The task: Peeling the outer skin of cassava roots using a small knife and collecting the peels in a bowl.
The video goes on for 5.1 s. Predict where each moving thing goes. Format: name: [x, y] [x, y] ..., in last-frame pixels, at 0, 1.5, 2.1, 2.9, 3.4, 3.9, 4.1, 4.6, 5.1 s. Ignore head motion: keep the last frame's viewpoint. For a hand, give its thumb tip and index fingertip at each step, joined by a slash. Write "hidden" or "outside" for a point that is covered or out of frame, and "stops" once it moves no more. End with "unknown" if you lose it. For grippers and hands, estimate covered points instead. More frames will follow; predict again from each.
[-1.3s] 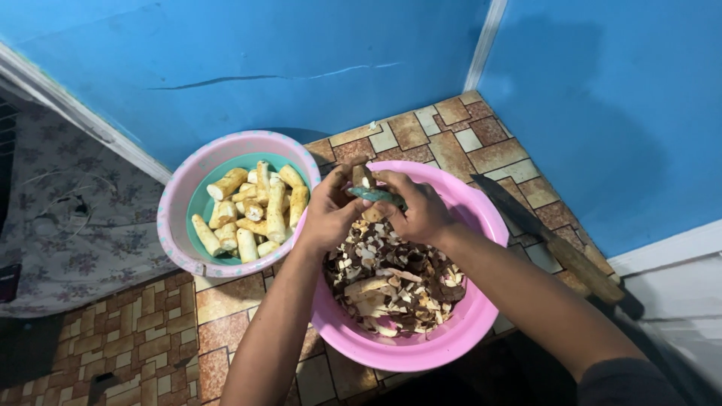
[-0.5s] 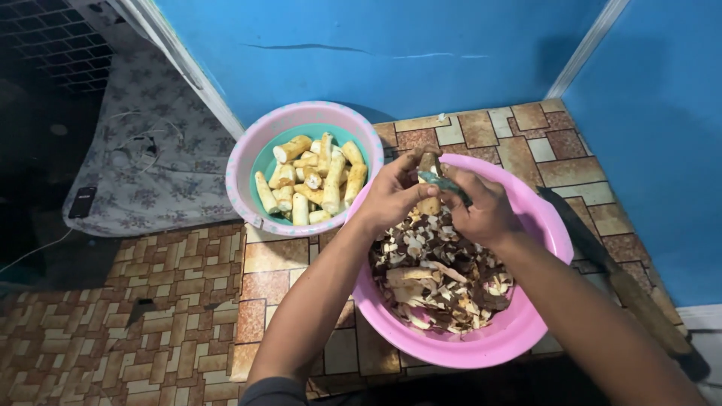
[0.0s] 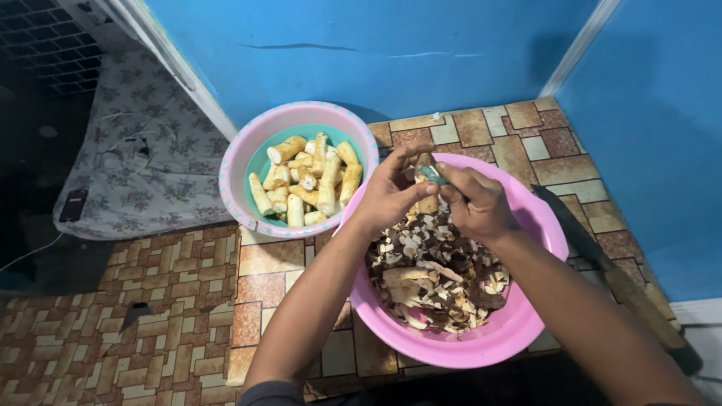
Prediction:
left hand: [439, 187]/[432, 142] [422, 173]/[425, 139] [427, 187]/[421, 132] [428, 197]/[423, 148] [429, 194]/[427, 153] [435, 192]/[434, 160] [438, 195]/[437, 155] [435, 188]/[431, 151] [427, 182]/[437, 154]

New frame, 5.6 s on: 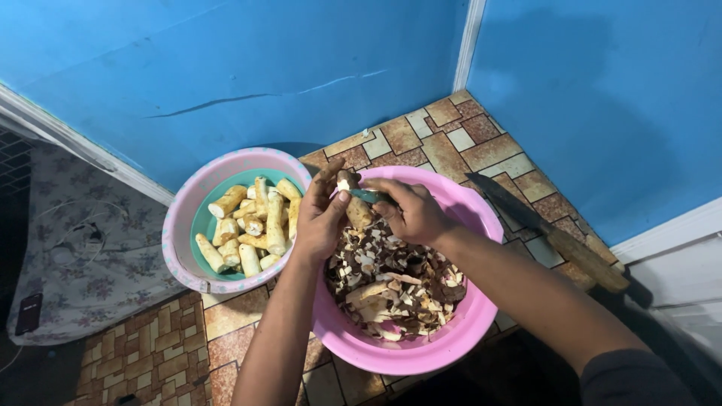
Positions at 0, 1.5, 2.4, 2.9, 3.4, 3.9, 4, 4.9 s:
small teal knife: [371, 196] [371, 206] [366, 202] [355, 202] [358, 198] [360, 198] [364, 194] [373, 199]
left hand: [346, 194]/[338, 161] [359, 213]/[341, 159] [364, 209]/[352, 167] [365, 209]/[353, 172] [365, 208]/[350, 170] [358, 201]/[357, 174] [355, 199]/[355, 174] [354, 205]/[338, 159]

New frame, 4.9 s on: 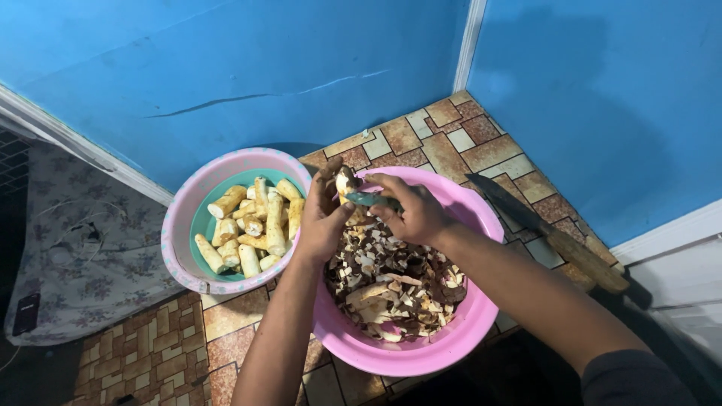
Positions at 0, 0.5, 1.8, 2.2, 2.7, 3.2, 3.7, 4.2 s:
partly peeled cassava root: [347, 192] [352, 194] [353, 206] [353, 208] [355, 207] [350, 202] [343, 190] [350, 192]
small teal knife: [373, 200] [368, 203] [354, 198] [353, 196] [353, 195] [368, 197] [376, 199] [368, 203]
left hand: [354, 206]/[338, 160] [356, 212]/[338, 155] [363, 200]/[355, 168] [362, 203]/[357, 177] [364, 200]/[361, 181] [347, 187]/[352, 173] [353, 208]/[330, 161] [357, 210]/[337, 155]
right hand: [368, 210]/[363, 179] [371, 214]/[366, 182] [368, 205]/[358, 190] [372, 205]/[361, 191] [373, 207]/[360, 194] [372, 205]/[361, 183] [370, 205]/[371, 177] [371, 214]/[365, 181]

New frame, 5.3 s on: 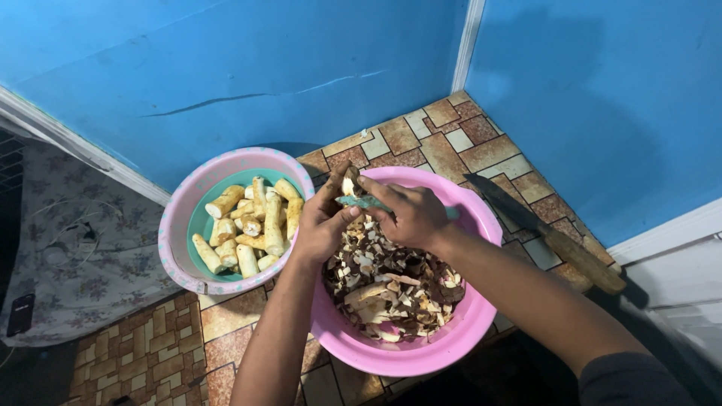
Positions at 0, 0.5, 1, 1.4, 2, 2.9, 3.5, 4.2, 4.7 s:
small teal knife: [364, 202] [354, 198] [355, 193] [353, 191] [366, 194] [366, 202] [366, 200] [356, 194] [355, 191]
left hand: [359, 208]/[343, 164] [357, 205]/[345, 167] [360, 203]/[349, 168] [360, 201]/[347, 160] [343, 193]/[340, 162] [361, 218]/[346, 160] [357, 205]/[349, 164] [349, 202]/[343, 171] [363, 210]/[349, 172]

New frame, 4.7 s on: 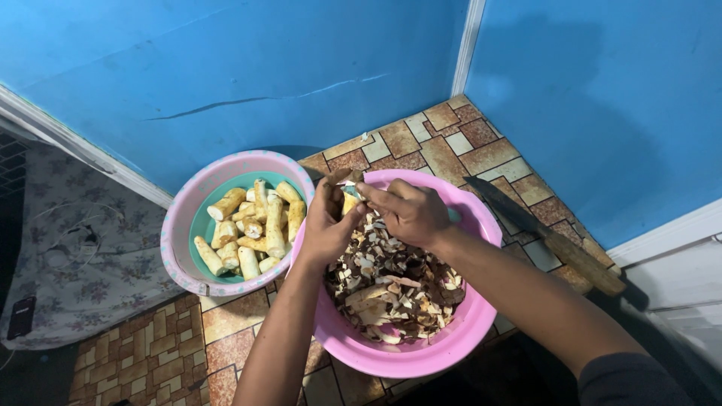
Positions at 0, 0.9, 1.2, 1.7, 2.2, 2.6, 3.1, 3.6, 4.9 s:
partly peeled cassava root: [352, 196] [349, 194] [343, 192] [346, 193] [356, 192] [357, 191] [356, 193] [356, 196] [359, 212]
small teal knife: [357, 193] [372, 195] [375, 195] [372, 204] [369, 206] [370, 200] [367, 199] [362, 196] [363, 203]
left hand: [364, 211]/[350, 174] [343, 195]/[352, 181] [351, 214]/[342, 178] [355, 209]/[352, 175] [360, 213]/[358, 172] [358, 206]/[355, 172] [357, 206]/[359, 174] [359, 204]/[360, 176] [355, 211]/[369, 199]
right hand: [374, 203]/[361, 190] [380, 205]/[372, 185] [376, 203]/[377, 187] [371, 215]/[375, 187] [368, 217]/[369, 184] [371, 210]/[372, 183] [369, 208]/[366, 183] [372, 207]/[366, 187] [381, 204]/[362, 199]

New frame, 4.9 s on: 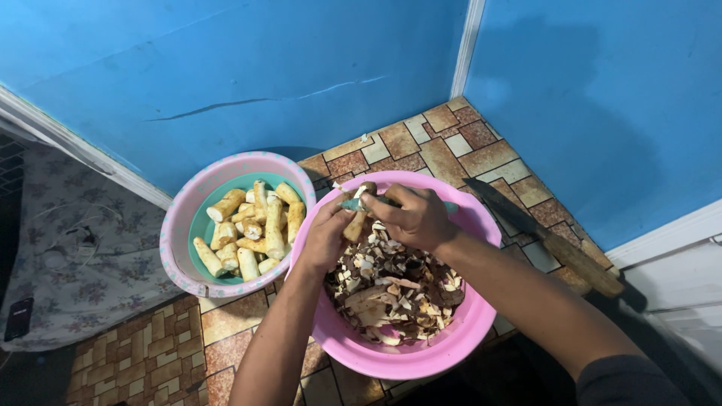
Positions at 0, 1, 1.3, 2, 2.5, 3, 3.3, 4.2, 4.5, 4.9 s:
partly peeled cassava root: [359, 213] [335, 191] [349, 195] [395, 264] [378, 229] [370, 243] [350, 233] [345, 203] [349, 194] [354, 199]
small teal knife: [363, 204] [378, 199] [396, 179] [407, 173] [406, 171] [406, 169] [412, 170] [395, 164] [371, 180] [375, 201]
left hand: [355, 212]/[369, 199] [341, 210]/[322, 158] [368, 227]/[349, 180] [384, 284]/[405, 257] [379, 259]/[374, 228] [361, 255]/[366, 226] [333, 242]/[339, 220] [359, 226]/[340, 209] [381, 206]/[361, 191] [359, 210]/[364, 192]
right hand: [381, 205]/[362, 200] [379, 208]/[381, 182] [398, 191]/[394, 180] [408, 179]/[401, 174] [409, 178]/[403, 176] [410, 178]/[404, 171] [415, 178]/[410, 173] [398, 176]/[392, 170] [377, 189]/[373, 181] [377, 212]/[374, 185]

